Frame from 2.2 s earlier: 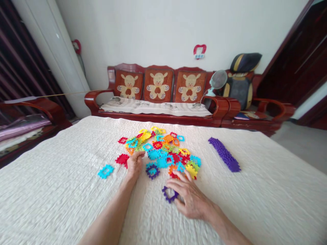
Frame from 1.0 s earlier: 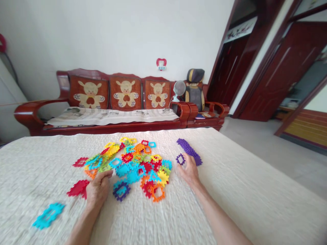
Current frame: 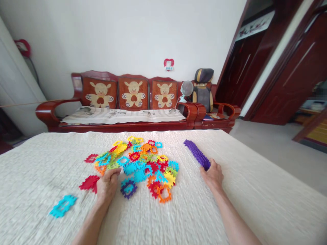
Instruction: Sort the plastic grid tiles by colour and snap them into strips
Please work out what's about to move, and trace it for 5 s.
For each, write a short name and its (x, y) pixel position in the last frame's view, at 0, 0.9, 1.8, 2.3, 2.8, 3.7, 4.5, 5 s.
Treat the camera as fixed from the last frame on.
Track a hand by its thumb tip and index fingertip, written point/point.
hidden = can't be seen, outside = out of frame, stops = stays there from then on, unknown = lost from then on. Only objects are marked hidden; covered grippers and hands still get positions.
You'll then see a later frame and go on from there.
purple square frame tile: (128, 189) (128, 188) (190, 164) (207, 166) (206, 164) (207, 168) stops
purple square frame tile: hidden hidden hidden hidden (128, 169) (132, 164) (141, 175) (149, 167)
left hand: (115, 174)/(120, 170) (105, 173)/(111, 167) (110, 173)/(114, 168) (110, 173)/(113, 168) (119, 173)/(127, 169) (133, 169)/(133, 167) (118, 165)/(124, 167) (120, 164)/(125, 167)
right hand: (203, 166)/(210, 159) (139, 195)/(123, 184) (187, 166)/(192, 156) (205, 166)/(212, 162) (201, 163)/(207, 155) (168, 172)/(164, 168) (141, 179)/(143, 169) (160, 165)/(154, 162)

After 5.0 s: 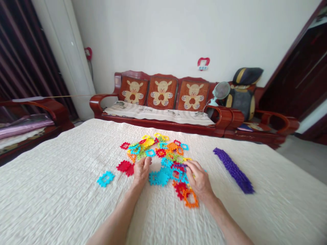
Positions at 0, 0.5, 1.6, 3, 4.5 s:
purple square frame tile: (179, 167) (215, 187) (252, 189) (248, 190) (248, 190)
solid purple square tile: hidden hidden hidden (173, 147) (207, 166)
left hand: (148, 157)/(151, 161) (153, 158)/(153, 164) (153, 160)/(152, 160) (149, 156)/(151, 153) (150, 157)/(151, 154)
right hand: (189, 168)/(183, 163) (228, 190)/(218, 179) (246, 188)/(256, 180) (178, 151)/(175, 150) (205, 167)/(207, 162)

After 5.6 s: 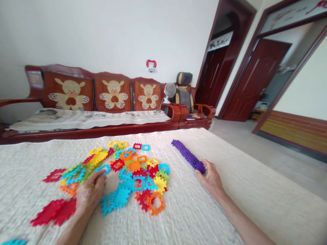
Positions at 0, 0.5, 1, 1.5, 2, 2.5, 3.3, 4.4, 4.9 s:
light blue square frame tile: (146, 148) (146, 148) (146, 148) (146, 148) (148, 145) (156, 146) (159, 145) (162, 143) (163, 143)
right hand: (199, 170)/(202, 160) (198, 169)/(201, 159) (169, 181)/(167, 167) (148, 162)/(146, 155) (151, 147)/(149, 145) (153, 146)/(158, 141) (159, 147)/(159, 142) (163, 146)/(165, 145) (163, 145)/(165, 144)

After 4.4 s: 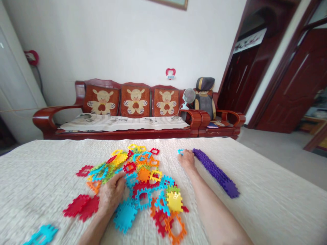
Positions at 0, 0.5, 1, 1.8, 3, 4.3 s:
left hand: (124, 178)/(126, 174) (123, 178)/(126, 174) (121, 179)/(127, 175) (126, 183)/(136, 177) (158, 205)/(161, 199) (138, 181)/(140, 175)
right hand: (182, 155)/(184, 153) (182, 154)/(185, 153) (181, 154)/(182, 153) (180, 155)/(180, 153) (165, 182)/(159, 177) (160, 188)/(155, 189)

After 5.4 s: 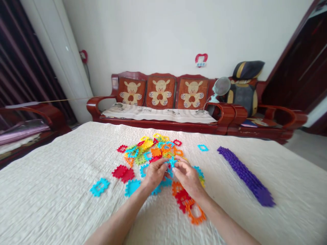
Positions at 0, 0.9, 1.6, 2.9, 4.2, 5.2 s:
light blue triangle tile: (172, 163) (204, 162) stops
light blue triangle tile: (172, 166) (206, 163) (211, 169) (211, 169) hidden (210, 156)
left hand: (170, 163)/(171, 161) (145, 157)/(150, 155) stops
right hand: (174, 168)/(174, 168) (204, 163)/(203, 156) (182, 170)/(179, 165) (199, 152)/(200, 149) (204, 167)/(201, 165) (211, 160)/(211, 160)

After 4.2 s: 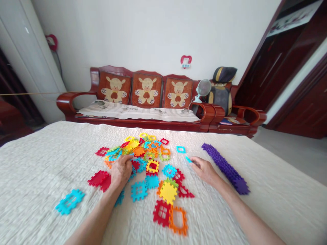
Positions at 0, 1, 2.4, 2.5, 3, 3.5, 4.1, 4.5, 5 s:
light blue triangle tile: hidden (196, 152) (194, 161) (194, 162) (195, 159) (192, 160) (191, 160) stops
right hand: (191, 164)/(187, 162) (197, 156)/(196, 157) (194, 163)/(193, 157) (195, 169)/(191, 156) (192, 163)/(193, 154) (187, 162)/(193, 158) (188, 163)/(192, 157) (188, 163)/(191, 158) (186, 163)/(185, 158)

